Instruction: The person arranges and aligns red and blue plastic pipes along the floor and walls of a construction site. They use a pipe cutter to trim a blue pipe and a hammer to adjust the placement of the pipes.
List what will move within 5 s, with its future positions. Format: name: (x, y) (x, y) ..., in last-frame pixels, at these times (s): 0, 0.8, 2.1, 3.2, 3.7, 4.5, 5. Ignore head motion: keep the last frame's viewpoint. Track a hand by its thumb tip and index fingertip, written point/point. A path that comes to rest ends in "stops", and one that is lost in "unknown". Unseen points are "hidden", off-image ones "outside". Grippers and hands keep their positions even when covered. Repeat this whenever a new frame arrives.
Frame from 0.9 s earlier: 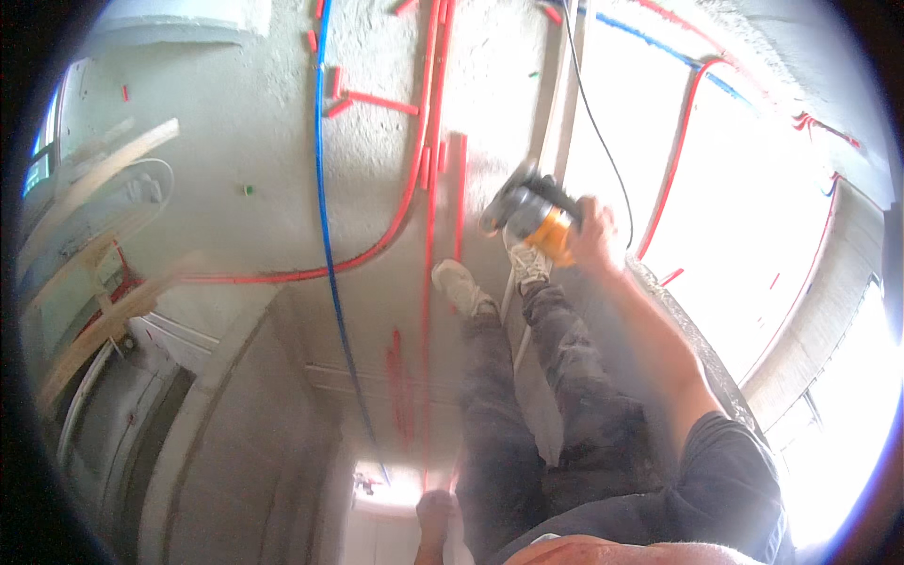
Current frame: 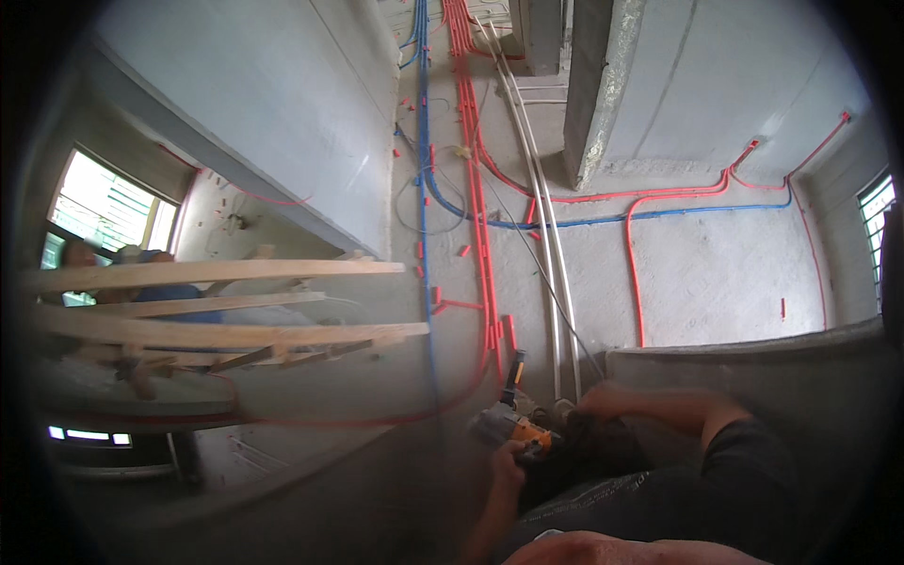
orange and black rotary hammer drill: (514, 428) outside (481, 518) (493, 475) stops
grey drill power cord with white plug: (576, 339) (561, 442) (609, 471) (513, 508) (536, 456) (454, 289) (469, 270)
left hand: (523, 448)/(526, 442) outside (494, 526)/(494, 524) (511, 489)/(511, 488) (517, 509)/(519, 512) (474, 325)/(470, 322) (487, 289)/(486, 292)
right hand: (595, 421)/(589, 413) (612, 410)/(610, 407) (631, 447)/(630, 437) (536, 505)/(523, 503) (554, 394)/(539, 393) (476, 284)/(464, 280) (510, 168)/(511, 161)

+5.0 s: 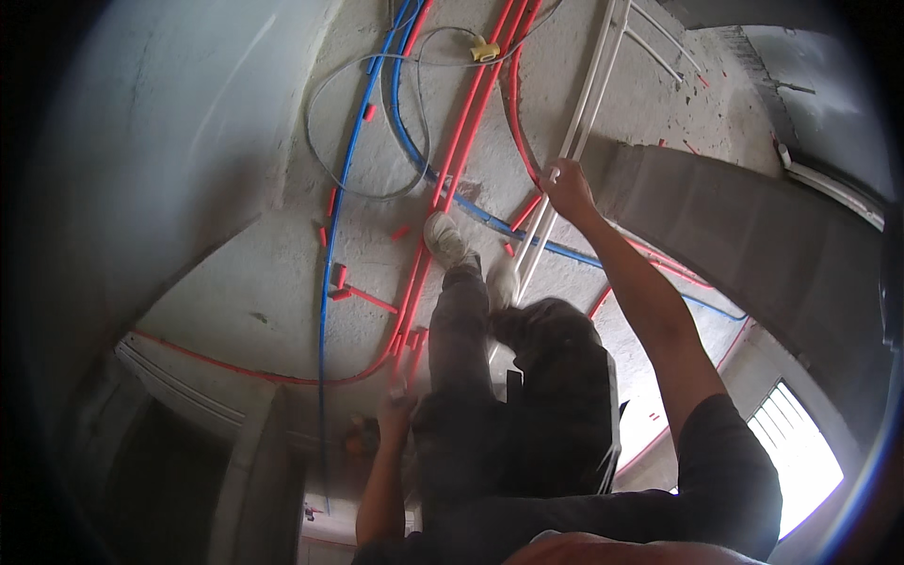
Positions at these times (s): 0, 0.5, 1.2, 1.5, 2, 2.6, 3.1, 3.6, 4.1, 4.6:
grey drill power cord with white plug: (397, 391) (416, 417) (512, 435) (451, 425) (454, 488) (457, 547) outside outside outside hidden
yellow extension cord socket: (484, 51) (492, 51) (579, 107) (639, 234) (612, 511) outside outside outside outside hidden
left hand: (412, 399)/(409, 395) (438, 426)/(432, 426) (528, 430)/(518, 434) (457, 419)/(446, 416) (426, 449)/(418, 446) (436, 549)/(428, 548) outside outside outside outside
right hand: (541, 181)/(551, 163) (487, 70)/(494, 50) (578, 123)/(569, 98) (627, 255)/(606, 214) (593, 503)/(571, 484) outside outside outside outside outside

